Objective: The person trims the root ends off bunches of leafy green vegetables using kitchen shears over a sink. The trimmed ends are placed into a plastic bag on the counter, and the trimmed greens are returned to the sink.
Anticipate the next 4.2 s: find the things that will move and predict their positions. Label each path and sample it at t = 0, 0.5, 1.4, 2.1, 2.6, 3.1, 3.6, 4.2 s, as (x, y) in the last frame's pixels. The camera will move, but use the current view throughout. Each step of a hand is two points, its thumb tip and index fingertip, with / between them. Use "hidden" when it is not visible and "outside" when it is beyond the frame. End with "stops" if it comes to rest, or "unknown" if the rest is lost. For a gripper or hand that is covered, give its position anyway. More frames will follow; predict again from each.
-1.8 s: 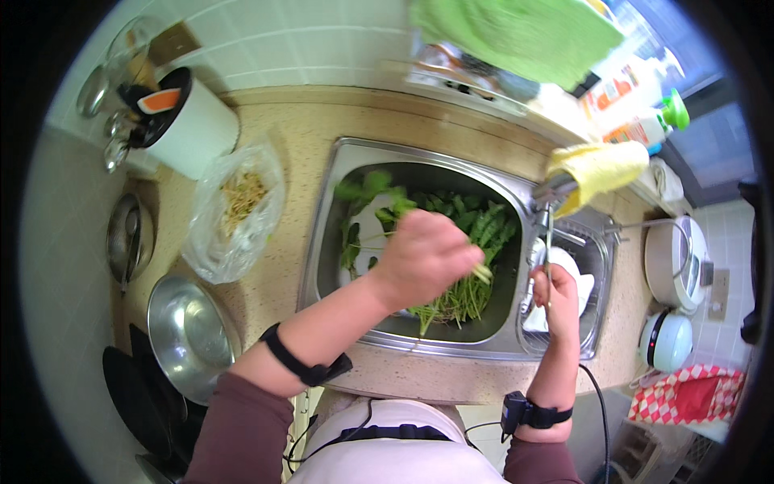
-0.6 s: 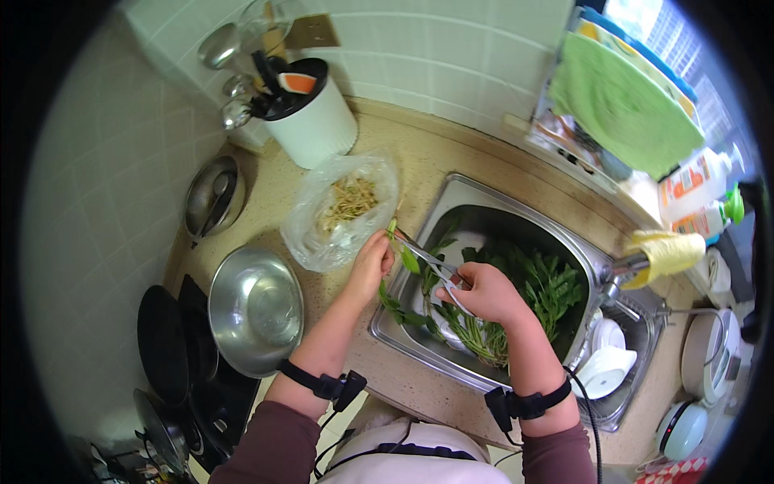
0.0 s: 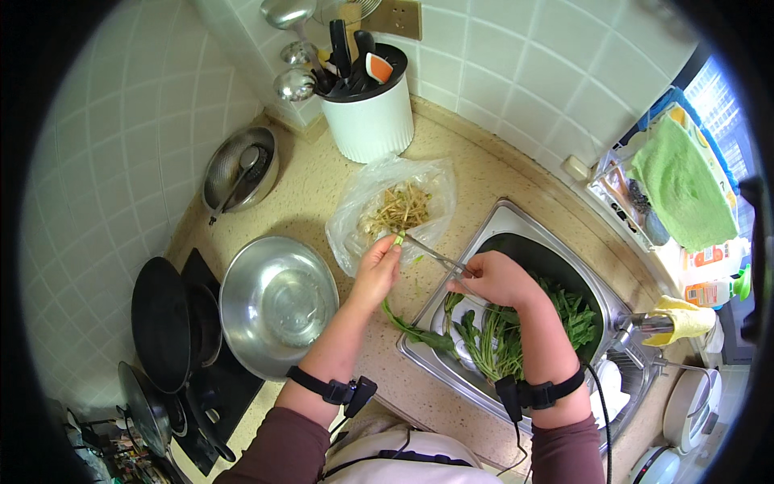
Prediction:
metal kitchen shears: (443, 259) (437, 252) (614, 406) (578, 404) (537, 353) (475, 260) (424, 266) (431, 257)
leafy green vegetable sprig: hidden hidden hidden (479, 338) (492, 343) (444, 318) (390, 287) (394, 289)
left hand: (398, 246)/(404, 237) (393, 245)/(404, 240) (479, 346)/(486, 347) (475, 382)/(479, 379) (507, 321)/(509, 324) (446, 281)/(450, 269) (385, 231)/(383, 225) (390, 232)/(388, 226)
right hand: (448, 289)/(470, 288) (437, 276)/(462, 279) (591, 420)/(594, 419) (560, 428)/(566, 428) (524, 387)/(534, 385) (453, 279)/(455, 283) (435, 300)/(451, 307) (436, 285)/(457, 298)

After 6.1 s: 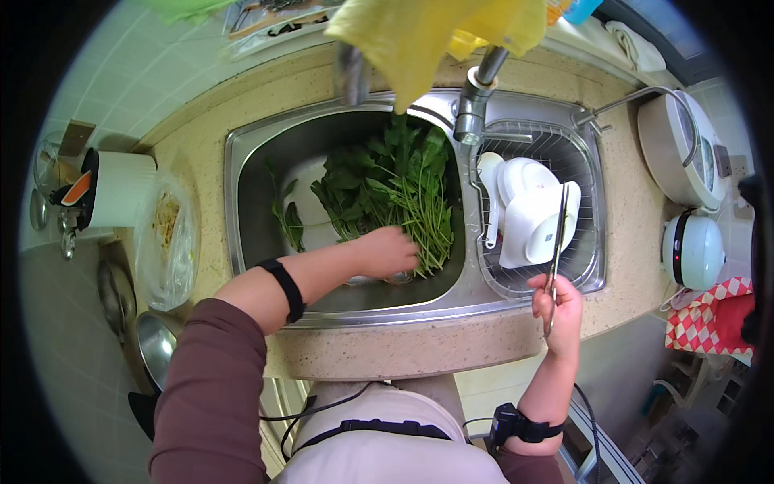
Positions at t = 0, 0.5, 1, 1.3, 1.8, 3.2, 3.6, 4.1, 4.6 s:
metal kitchen shears: (556, 257) (488, 264) (258, 250) (206, 253) (190, 250) (524, 227) (483, 244) (266, 249) (192, 260)
leafy green vegetable sprig: hidden (331, 243) (241, 279) (223, 294) (220, 307) hidden hidden hidden hidden
leafy green vegetable sprig: hidden hidden hidden hidden hidden hidden (337, 249) (237, 276) (211, 297)
left hand: (392, 271)/(410, 262) (354, 284)/(353, 280) (218, 241)/(225, 239) (190, 259)/(193, 255) (182, 258)/(187, 260) (372, 261)/(380, 253) (359, 291)/(366, 280) (199, 236)/(210, 228) (164, 264)/(174, 264)
right hand: (530, 292)/(530, 283) (476, 309)/(483, 293) (275, 291)/(305, 266) (224, 280)/(246, 251) (207, 265)/(224, 241) (504, 264)/(507, 261) (477, 289)/(479, 282) (285, 292)/(314, 262) (202, 278)/(225, 263)

